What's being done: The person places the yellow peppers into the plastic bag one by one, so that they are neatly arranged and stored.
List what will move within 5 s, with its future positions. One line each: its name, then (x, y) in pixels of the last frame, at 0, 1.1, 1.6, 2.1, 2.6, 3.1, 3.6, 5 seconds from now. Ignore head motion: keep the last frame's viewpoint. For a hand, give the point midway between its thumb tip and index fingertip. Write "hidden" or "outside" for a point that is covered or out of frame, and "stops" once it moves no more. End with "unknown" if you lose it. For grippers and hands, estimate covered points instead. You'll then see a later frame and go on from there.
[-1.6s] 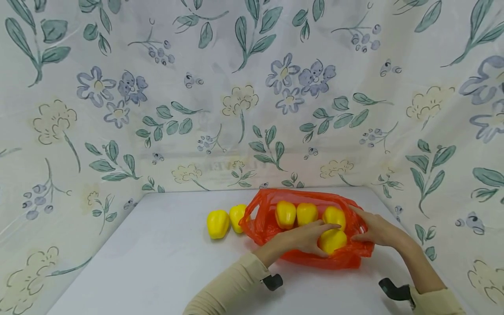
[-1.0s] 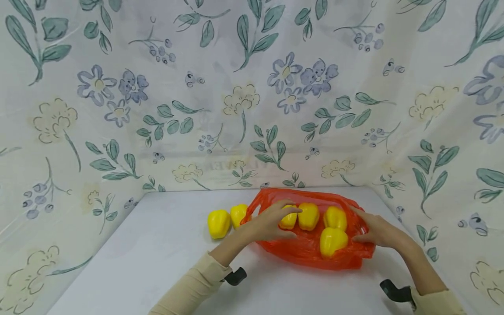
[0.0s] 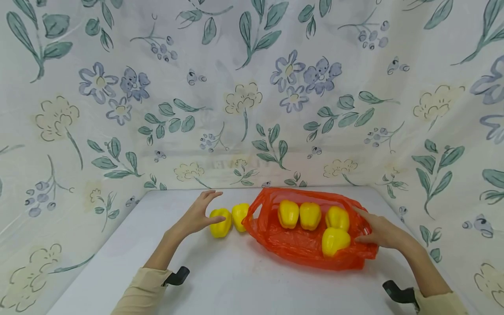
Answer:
yellow bell pepper: (220, 223) (221, 221) (219, 218) (230, 212) (259, 211) (289, 219) (303, 229) (307, 236)
left hand: (219, 207) (217, 221) (215, 217) (228, 213) (255, 211) (286, 219) (299, 228) (300, 227)

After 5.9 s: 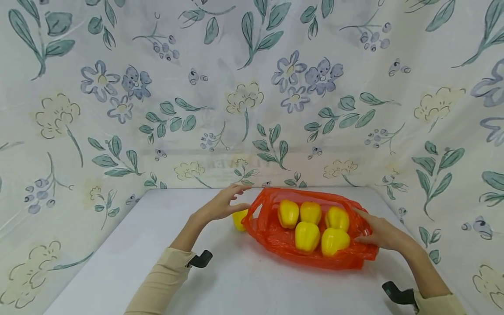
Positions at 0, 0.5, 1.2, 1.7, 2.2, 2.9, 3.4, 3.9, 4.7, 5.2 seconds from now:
yellow bell pepper: (240, 219) (240, 219) (241, 214) (240, 214) (240, 211) (238, 194) (260, 191) (277, 209) (273, 227) (282, 231)
left hand: (246, 198) (238, 206) (240, 213) (240, 215) (239, 212) (236, 193) (255, 192) (272, 209) (269, 227) (280, 232)

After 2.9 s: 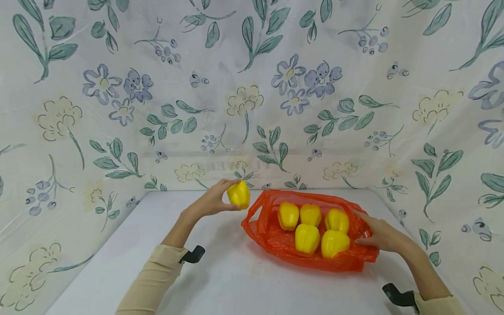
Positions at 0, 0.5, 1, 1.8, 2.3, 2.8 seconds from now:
yellow bell pepper: (239, 195) (260, 192) (277, 210) (272, 229) (282, 233) (283, 232)
left hand: (236, 195) (255, 194) (272, 211) (269, 229) (280, 234) (280, 233)

